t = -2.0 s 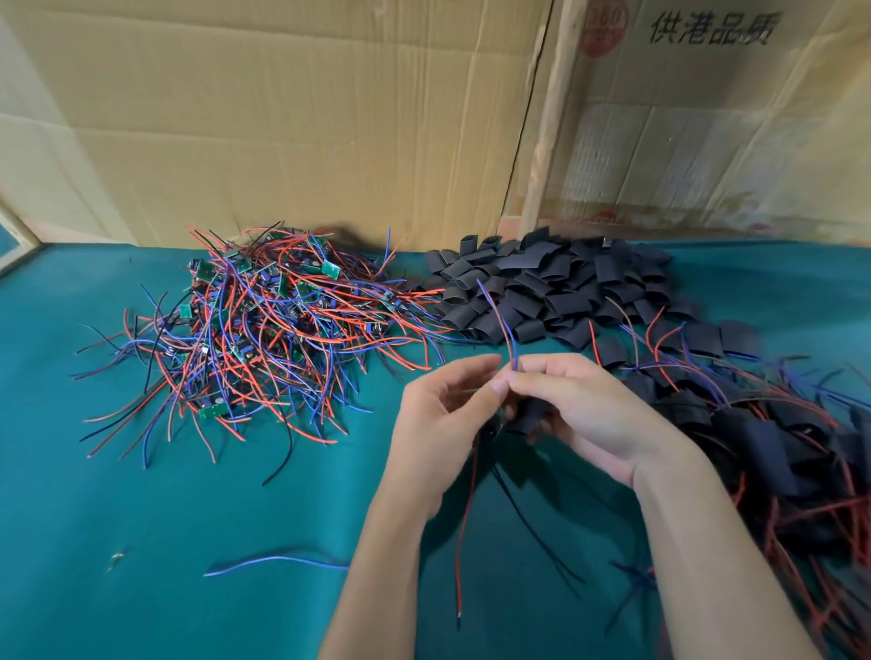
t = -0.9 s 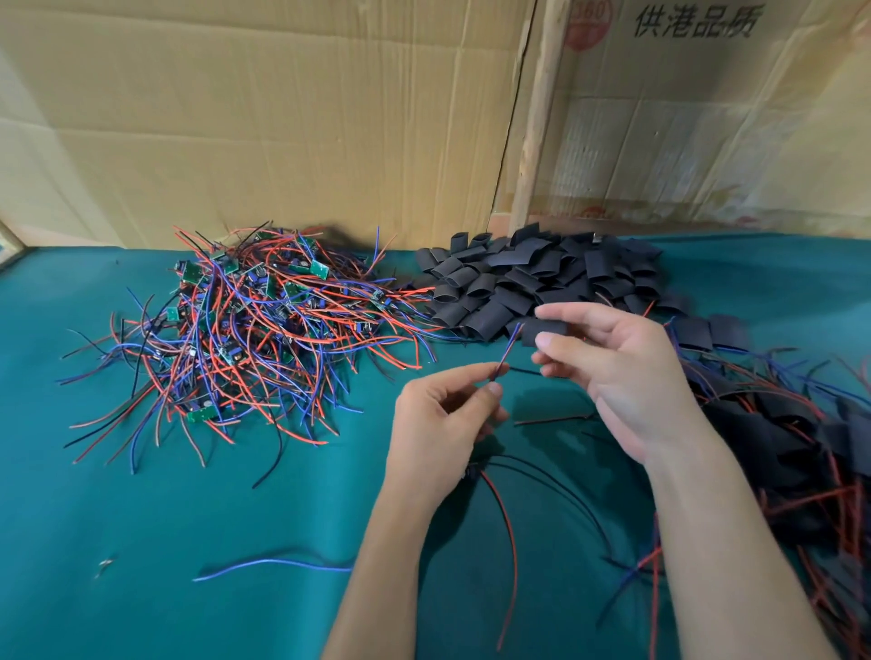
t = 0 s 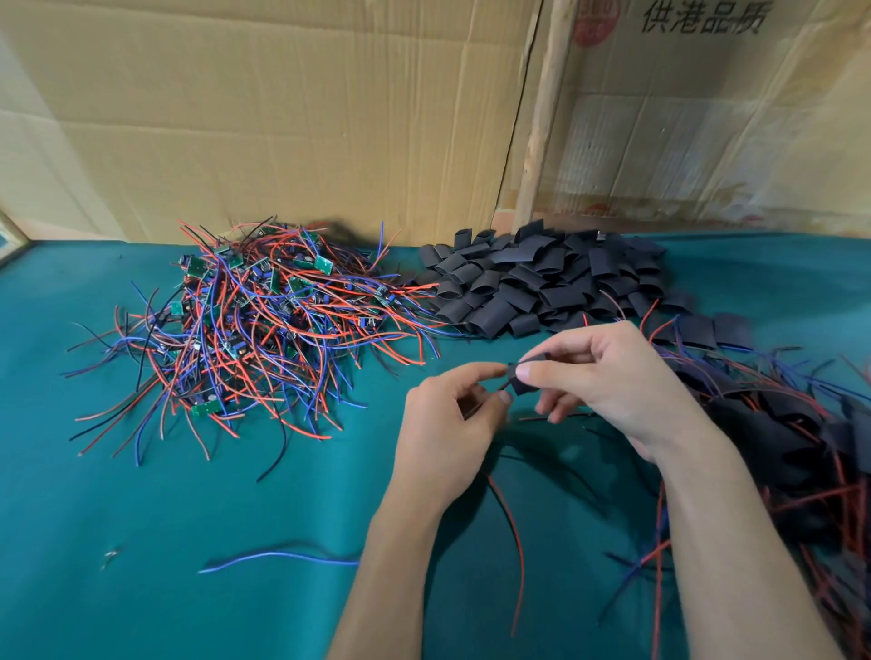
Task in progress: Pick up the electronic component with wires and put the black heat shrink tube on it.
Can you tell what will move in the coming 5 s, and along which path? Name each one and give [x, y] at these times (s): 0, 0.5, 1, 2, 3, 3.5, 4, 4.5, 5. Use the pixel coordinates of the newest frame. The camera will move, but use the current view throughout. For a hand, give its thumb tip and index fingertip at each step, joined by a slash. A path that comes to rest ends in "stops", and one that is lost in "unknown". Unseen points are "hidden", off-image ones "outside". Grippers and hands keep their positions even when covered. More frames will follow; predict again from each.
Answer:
small circuit board with wires: [483, 465] [481, 472] [472, 459] [496, 422] [447, 379] [451, 389] [448, 382] [460, 361] [483, 374]
black heat shrink tube: [520, 377] [509, 375] [500, 390] [500, 394] [434, 359] [442, 363] [438, 359] [456, 350] [482, 370]
left hand: [504, 396]/[511, 374] [521, 414]/[529, 368] [500, 392]/[508, 389] [497, 368]/[536, 355] [420, 343]/[438, 322] [433, 351]/[450, 324] [419, 343]/[449, 323] [445, 344]/[472, 344] [474, 359]/[498, 366]
right hand: [522, 374]/[521, 373] [492, 392]/[514, 391] [528, 355]/[526, 347] [601, 289]/[608, 269] [447, 389]/[458, 376] [457, 389]/[468, 375] [446, 388]/[475, 372] [468, 350]/[495, 355] [470, 394]/[466, 360]

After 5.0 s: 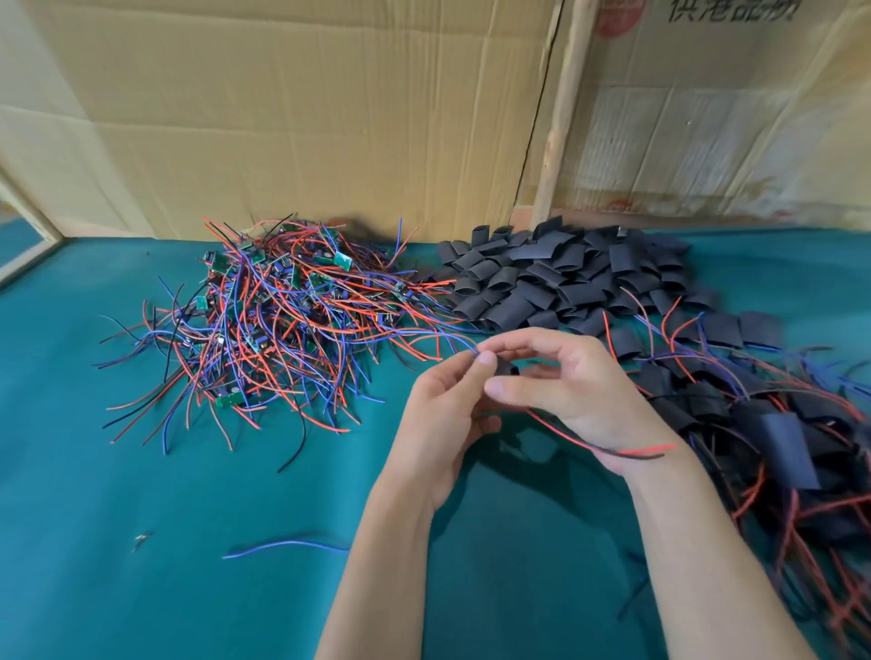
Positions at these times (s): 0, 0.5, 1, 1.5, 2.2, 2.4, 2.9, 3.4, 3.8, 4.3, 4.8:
small circuit board with wires: [501, 370] [707, 413] hidden hidden hidden hidden hidden hidden hidden hidden hidden
black heat shrink tube: [499, 366] [705, 399] [710, 420] [710, 420] [710, 420] [710, 420] [710, 420] [710, 420] [710, 420] hidden hidden
small circuit board with wires: hidden hidden hidden [407, 334] [407, 349] [390, 354] [463, 334] [550, 323] [463, 340] [458, 371] [478, 408]
black heat shrink tube: hidden hidden hidden hidden [534, 319] [516, 352] [485, 355] [540, 317] [490, 336] [553, 322] [506, 337]
left hand: [492, 355]/[516, 363] [482, 376]/[497, 366] [435, 379]/[448, 371] [415, 362]/[432, 361] [401, 355]/[414, 381] [377, 354]/[393, 383] [448, 342]/[464, 352] [451, 337]/[480, 344] [454, 330]/[481, 329] [453, 363]/[473, 343] [486, 359]/[502, 380]
right hand: [488, 390]/[484, 355] [692, 449]/[684, 379] [428, 326]/[431, 308] [421, 339]/[438, 353] [478, 359]/[473, 349] [515, 368]/[512, 341] [495, 355]/[473, 346] [539, 293]/[537, 307] [462, 350]/[473, 333] [562, 340]/[552, 308] [505, 336]/[488, 316]

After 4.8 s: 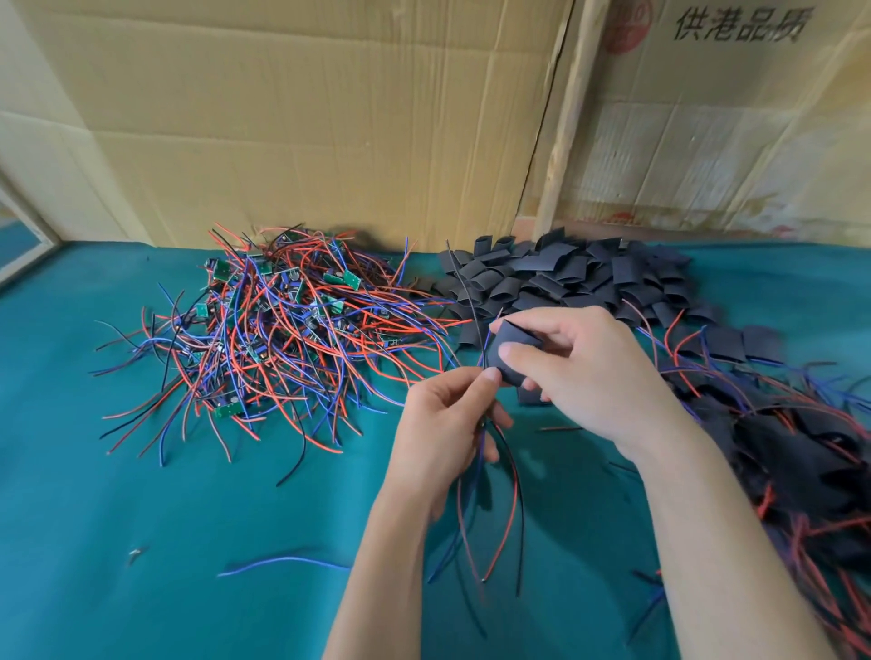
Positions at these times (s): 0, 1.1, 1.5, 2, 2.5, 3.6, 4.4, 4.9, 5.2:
small circuit board with wires: [482, 422] [479, 408] [484, 405] [497, 407] [506, 386] [504, 394] hidden hidden hidden
black heat shrink tube: [513, 351] [639, 269] [634, 282] [558, 327] [532, 366] [511, 380] [747, 453] stops
small circuit board with wires: [487, 425] [487, 425] [487, 425] [487, 425] [487, 425] [487, 425] [479, 415] [462, 400] [468, 383]
black heat shrink tube: [532, 396] [532, 396] [532, 396] [532, 396] [532, 396] hidden [530, 391] [559, 359] [609, 320]
left hand: [491, 372]/[506, 394] [497, 380]/[508, 385] [498, 383]/[508, 387] [510, 383]/[519, 381] [520, 404]/[507, 370] [509, 381]/[495, 394] [503, 415]/[479, 389] [467, 394]/[469, 370] [463, 382]/[480, 369]
right hand: [511, 350]/[494, 329] [638, 238]/[650, 244] [627, 250]/[638, 263] [552, 297]/[563, 304] [520, 334]/[544, 343] [491, 339]/[499, 371] [527, 402]/[507, 370] [546, 378]/[543, 354] [597, 321]/[597, 306]

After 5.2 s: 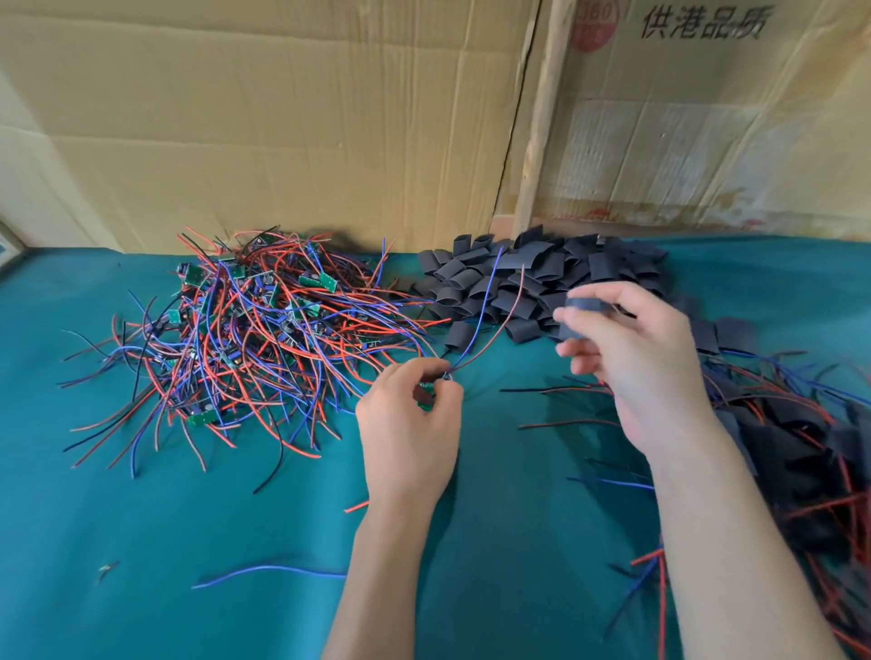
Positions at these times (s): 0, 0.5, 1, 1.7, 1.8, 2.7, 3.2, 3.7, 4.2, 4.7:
small circuit board with wires: [438, 384] [456, 385] [467, 401] [443, 386] [442, 386] [445, 389] [455, 400] [461, 402] [481, 399] [495, 404]
black heat shrink tube: [582, 316] [574, 306] [535, 323] [585, 304] [583, 302] [553, 314] [482, 363] [481, 371] [487, 380] [498, 394]
left hand: [439, 382]/[456, 368] [465, 393]/[477, 367] [465, 388]/[485, 378] [444, 377]/[457, 367] [444, 377]/[457, 367] [457, 380]/[470, 368] [466, 387]/[463, 352] [470, 378]/[481, 357] [492, 388]/[506, 355] [517, 426]/[512, 373]
right hand: [570, 317]/[570, 302] [589, 300]/[575, 292] [545, 319]/[531, 305] [592, 294]/[597, 293] [592, 289]/[602, 292] [562, 309]/[579, 319] [484, 359]/[493, 347] [489, 350]/[482, 351] [524, 314]/[523, 325] [536, 303]/[533, 315]

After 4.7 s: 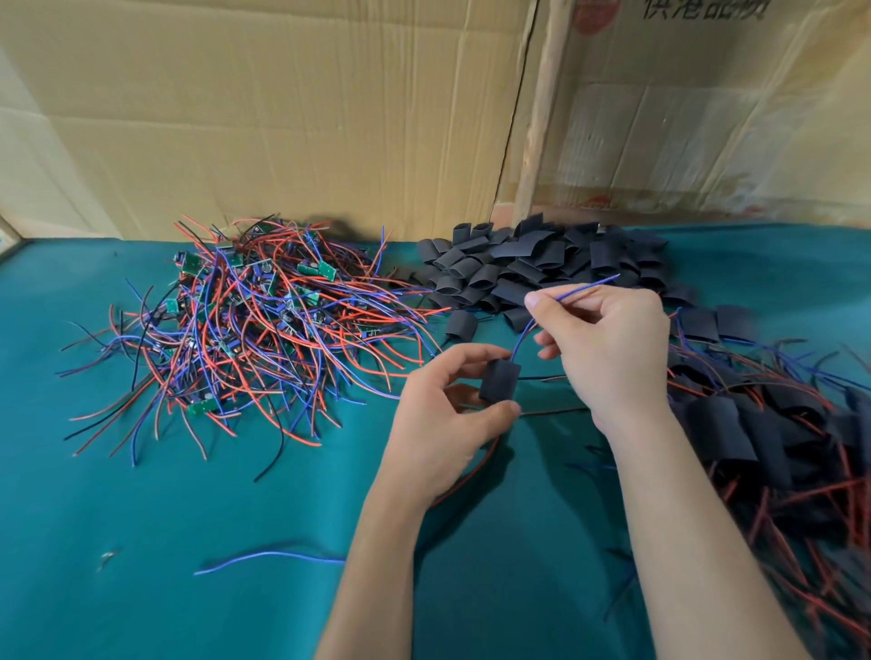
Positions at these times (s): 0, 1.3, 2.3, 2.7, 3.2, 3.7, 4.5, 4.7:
small circuit board with wires: [498, 389] [685, 374] hidden hidden hidden hidden hidden hidden
black heat shrink tube: [499, 381] [685, 374] hidden hidden hidden hidden hidden hidden
small circuit board with wires: hidden [423, 385] [391, 333] [433, 379] [439, 400] [450, 412] [440, 411] [441, 409]
black heat shrink tube: [461, 325] [461, 325] [508, 358] [470, 374] [472, 364] [482, 350] [503, 352] [487, 358]
left hand: [519, 413]/[514, 360] [429, 387]/[422, 361] [384, 340]/[406, 316] [438, 357]/[437, 360] [458, 371]/[460, 357] [468, 371]/[476, 388] [445, 385]/[479, 341] [446, 383]/[481, 357]
right hand: [538, 289]/[535, 302] [701, 330]/[701, 324] [502, 366]/[493, 360] [475, 377]/[462, 362] [468, 356]/[459, 349] [492, 333]/[484, 328] [503, 339]/[512, 328] [488, 343]/[493, 330]

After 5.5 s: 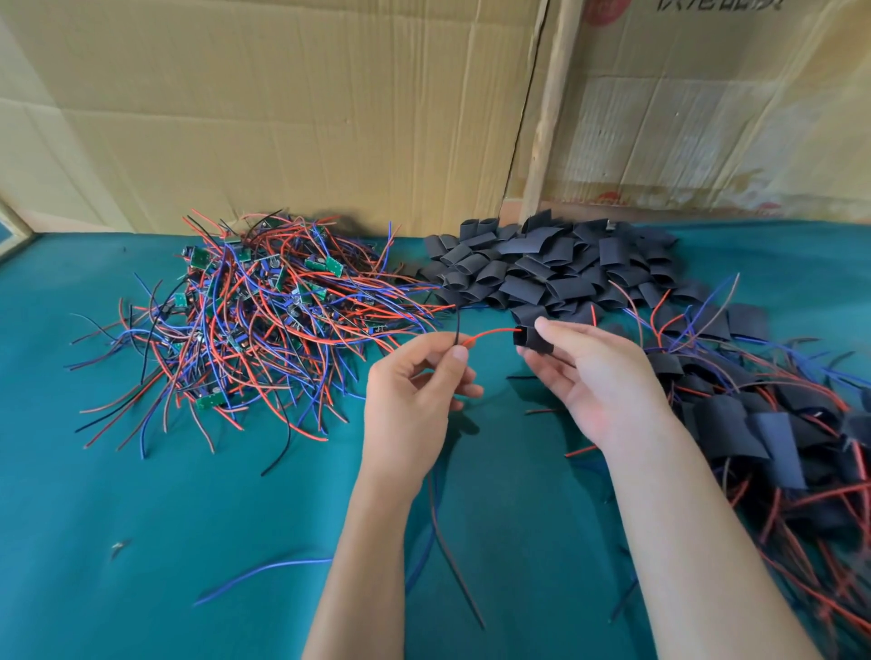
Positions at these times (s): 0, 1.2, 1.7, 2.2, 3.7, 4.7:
small circuit board with wires: [442, 397] [455, 401] [458, 388] [458, 385] [490, 409] [443, 360]
black heat shrink tube: [532, 336] [519, 311] [476, 357] [469, 360] [485, 390] [419, 348]
left hand: [456, 351]/[474, 347] [473, 372]/[487, 362] [458, 378]/[471, 339] [476, 371]/[502, 359] [488, 368]/[513, 382] [404, 335]/[431, 327]
right hand: [537, 324]/[542, 329] [520, 297]/[531, 288] [474, 346]/[492, 307] [473, 339]/[472, 342] [511, 295]/[511, 305] [442, 375]/[433, 340]

